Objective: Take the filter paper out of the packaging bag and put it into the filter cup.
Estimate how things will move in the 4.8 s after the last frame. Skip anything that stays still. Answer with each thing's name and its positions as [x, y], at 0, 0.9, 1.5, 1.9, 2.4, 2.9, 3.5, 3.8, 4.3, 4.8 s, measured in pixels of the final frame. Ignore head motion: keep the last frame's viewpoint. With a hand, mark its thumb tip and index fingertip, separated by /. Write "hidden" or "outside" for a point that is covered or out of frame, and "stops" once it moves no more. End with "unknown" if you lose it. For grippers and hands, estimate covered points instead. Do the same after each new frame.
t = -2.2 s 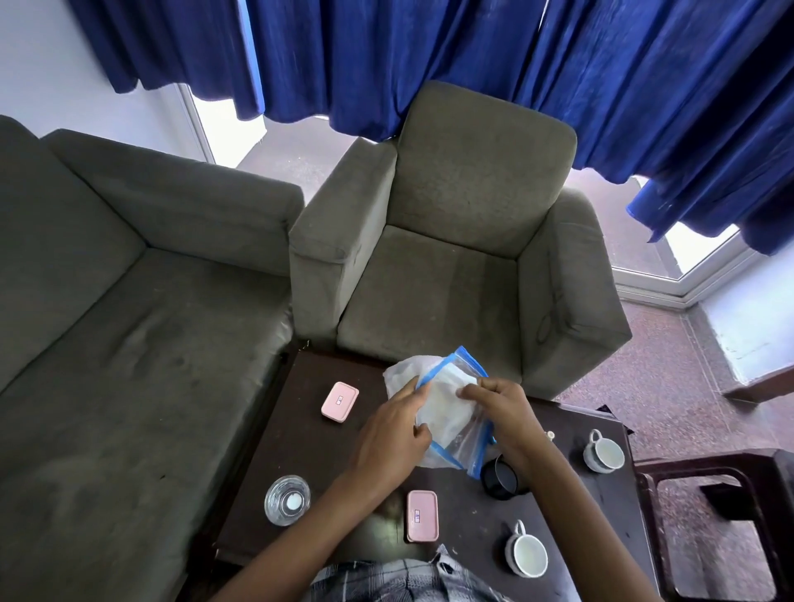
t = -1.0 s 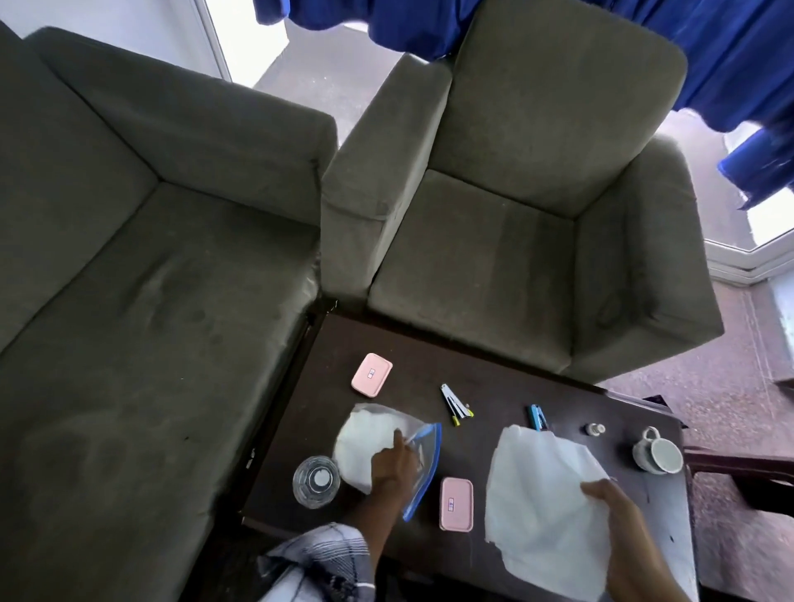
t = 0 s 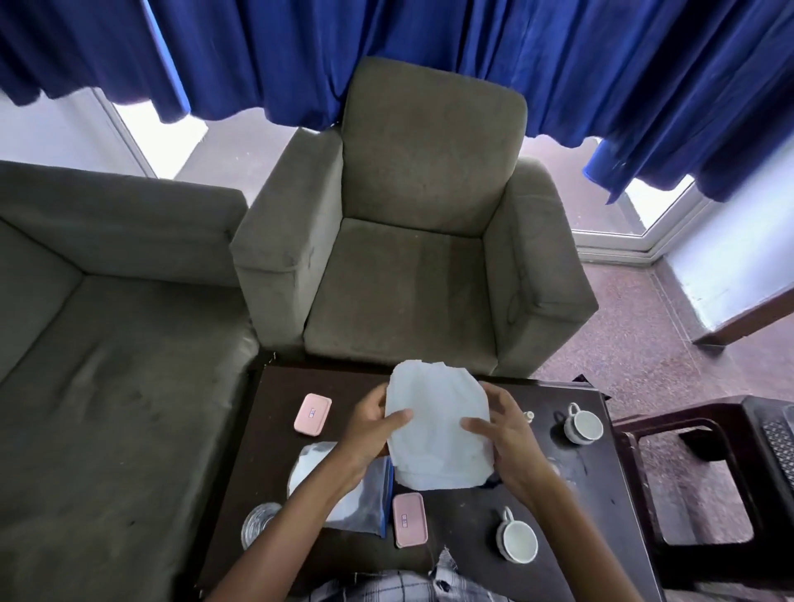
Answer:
white filter paper: [438, 425] [432, 412] [434, 392] [445, 410] [441, 425] [443, 422] [531, 438] [515, 456] [518, 458] [498, 461]
left hand: [412, 411]/[411, 385] [397, 423]/[411, 375] [403, 403]/[380, 332] [395, 408]/[409, 374] [371, 410]/[391, 423] [414, 413]/[406, 410] [469, 427]/[470, 418] [446, 467]/[461, 462] [436, 464]/[452, 458] [431, 479]/[438, 475]
right hand: [462, 422]/[469, 389] [461, 411]/[456, 399] [465, 416]/[472, 391] [475, 407]/[484, 389] [486, 405]/[487, 411] [471, 420]/[490, 412] [568, 449]/[571, 438] [547, 461]/[540, 454] [550, 457]/[539, 451] [515, 457]/[519, 451]

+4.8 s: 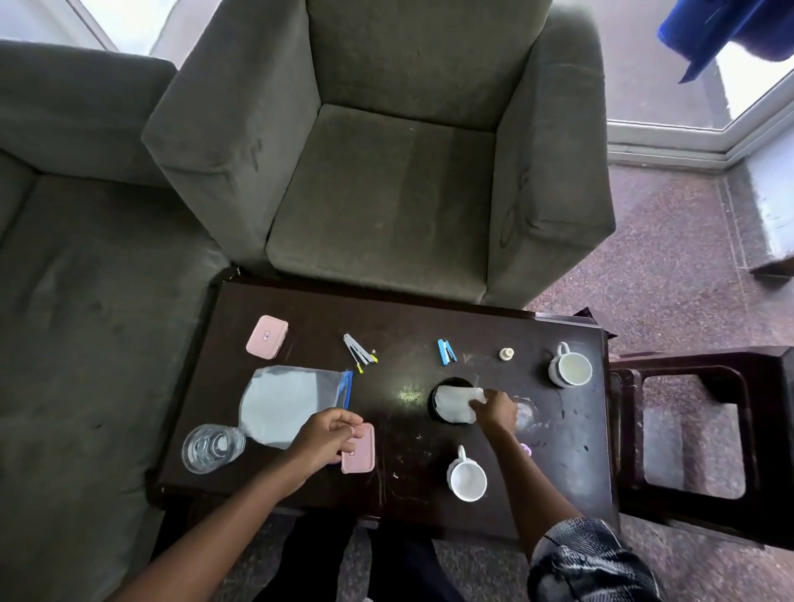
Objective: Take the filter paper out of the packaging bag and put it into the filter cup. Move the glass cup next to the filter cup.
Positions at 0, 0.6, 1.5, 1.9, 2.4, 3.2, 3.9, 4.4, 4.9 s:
white filter paper: [457, 402] [461, 404] [461, 404] [461, 404] [461, 404] [432, 375] [418, 335] stops
clear glass cup: [212, 448] [212, 448] [214, 447] [313, 386] [386, 324] [364, 327] [368, 326] stops
black filter cup: [452, 402] [452, 402] [452, 402] [452, 402] [452, 402] [425, 377] [414, 338] stops
left hand: [352, 428]/[362, 423] [233, 458]/[246, 451] [222, 469]/[225, 420] [317, 405]/[326, 359] [385, 344]/[393, 303] [366, 349]/[355, 299] [370, 345]/[359, 302] [373, 343]/[362, 301] [366, 342]/[363, 298]
right hand: [473, 401]/[481, 394] [419, 465]/[420, 468] [367, 538]/[356, 537] [437, 469]/[428, 467] [455, 432]/[454, 425] [431, 396]/[430, 391] [417, 355]/[418, 349] stops

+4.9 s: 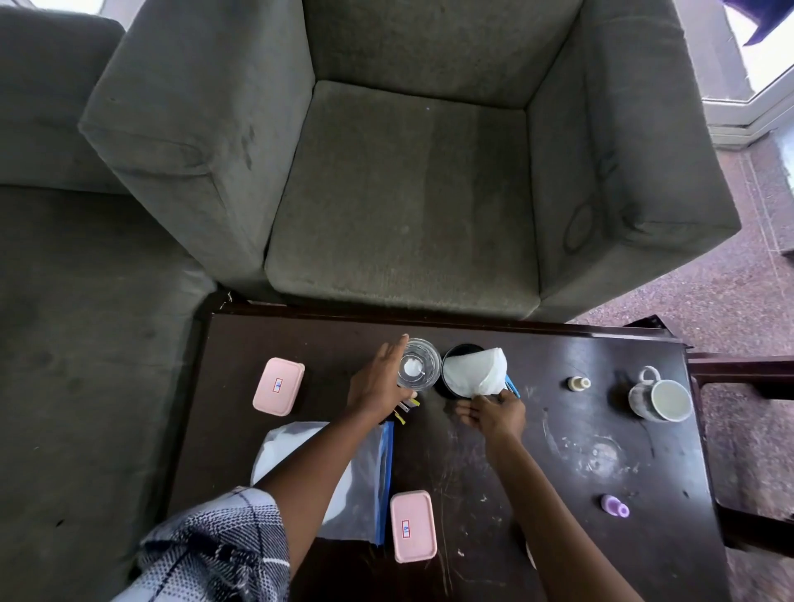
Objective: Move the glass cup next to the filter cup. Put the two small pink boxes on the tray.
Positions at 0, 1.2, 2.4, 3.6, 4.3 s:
small pink box: [278, 386] [287, 379] outside outside outside
small pink box: [413, 525] [413, 525] outside outside outside
left hand: [414, 390]/[404, 331] [305, 401]/[270, 372] outside outside outside
right hand: [476, 403]/[474, 394] [418, 533]/[426, 527] outside outside outside

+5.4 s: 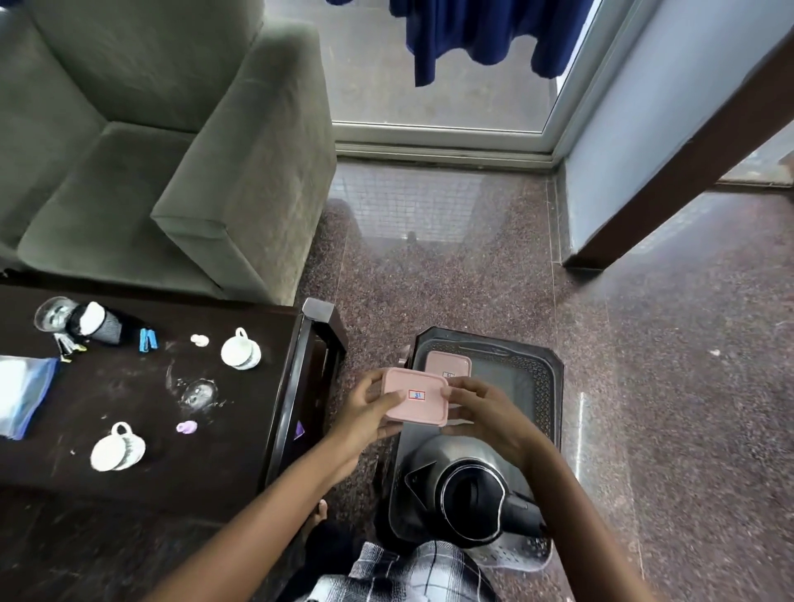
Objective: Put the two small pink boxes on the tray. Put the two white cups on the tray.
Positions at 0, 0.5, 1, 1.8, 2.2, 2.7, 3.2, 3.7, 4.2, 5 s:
small pink box: [416, 396] [447, 410] [444, 403] stops
white cup with handle: [117, 451] [117, 451] [117, 451] [117, 451] [117, 451] [117, 451] [117, 451] [117, 451] [116, 452] outside
left hand: [404, 394]/[396, 373] [402, 400]/[404, 388] [386, 409]/[392, 402] [381, 417]/[388, 409] [377, 412]/[385, 402] [238, 458]/[249, 447] outside outside outside outside
right hand: [439, 395]/[435, 391] [463, 415]/[466, 403] [465, 401]/[458, 393] [457, 399]/[450, 395] [459, 379]/[459, 372] [311, 427]/[295, 432] [72, 575]/[52, 582] [74, 508]/[55, 518] [111, 457]/[124, 445] [11, 407]/[6, 407]

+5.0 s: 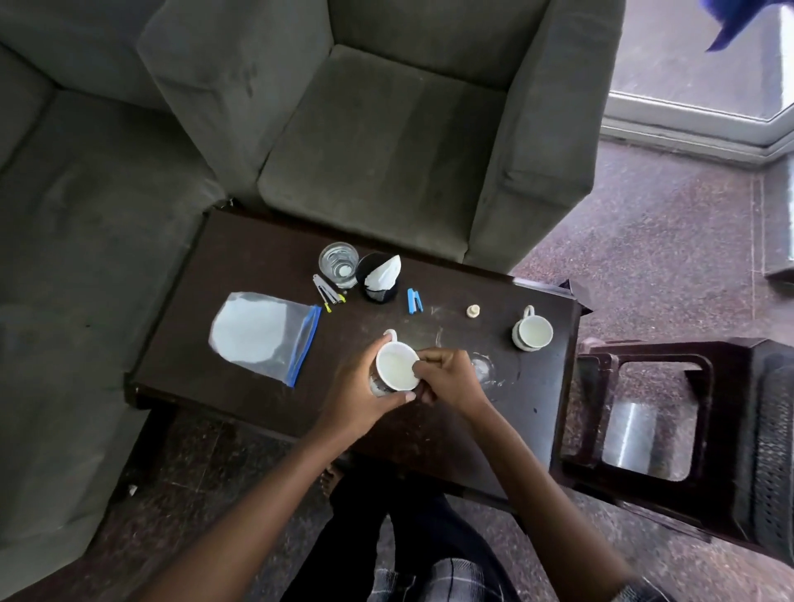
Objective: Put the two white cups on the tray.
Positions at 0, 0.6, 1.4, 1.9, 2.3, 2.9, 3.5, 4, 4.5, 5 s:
white cup with handle: [395, 367] [399, 332] [429, 355] [484, 538] outside outside outside outside outside outside
white cup with handle: [532, 333] [528, 331] [507, 335] [606, 526] outside outside outside outside stops
left hand: [415, 397]/[392, 335] [419, 351]/[400, 307] [452, 374]/[431, 325] [515, 571]/[485, 512] outside/[667, 561] outside outside outside outside outside
right hand: [421, 372]/[406, 370] [526, 338]/[526, 310] [498, 347]/[525, 303] [612, 594]/[672, 529] outside outside outside outside outside outside

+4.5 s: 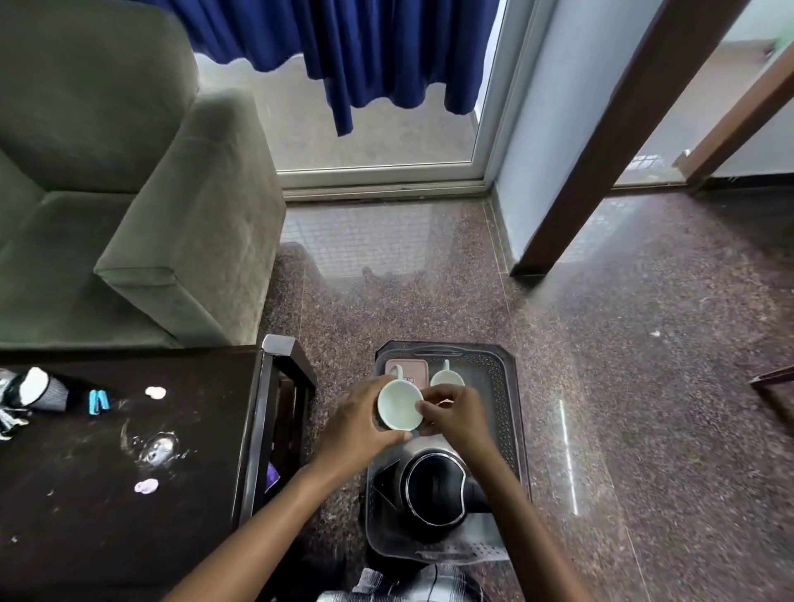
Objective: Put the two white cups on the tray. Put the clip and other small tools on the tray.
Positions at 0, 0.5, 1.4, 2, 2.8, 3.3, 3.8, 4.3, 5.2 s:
white cup with handle: [399, 406] [495, 389] [480, 386] [480, 388] [478, 390] [478, 390] hidden hidden hidden
left hand: [414, 436]/[397, 375] [394, 403]/[408, 380] [373, 419]/[388, 406] [366, 423]/[382, 410] [292, 436]/[303, 422] outside outside outside outside
right hand: [419, 408]/[415, 403] [512, 390]/[510, 393] [494, 398]/[491, 391] [484, 406]/[487, 407] [360, 393]/[353, 393] [113, 561]/[97, 568] [19, 564]/[9, 569] [33, 475]/[15, 476] [27, 424]/[31, 424]

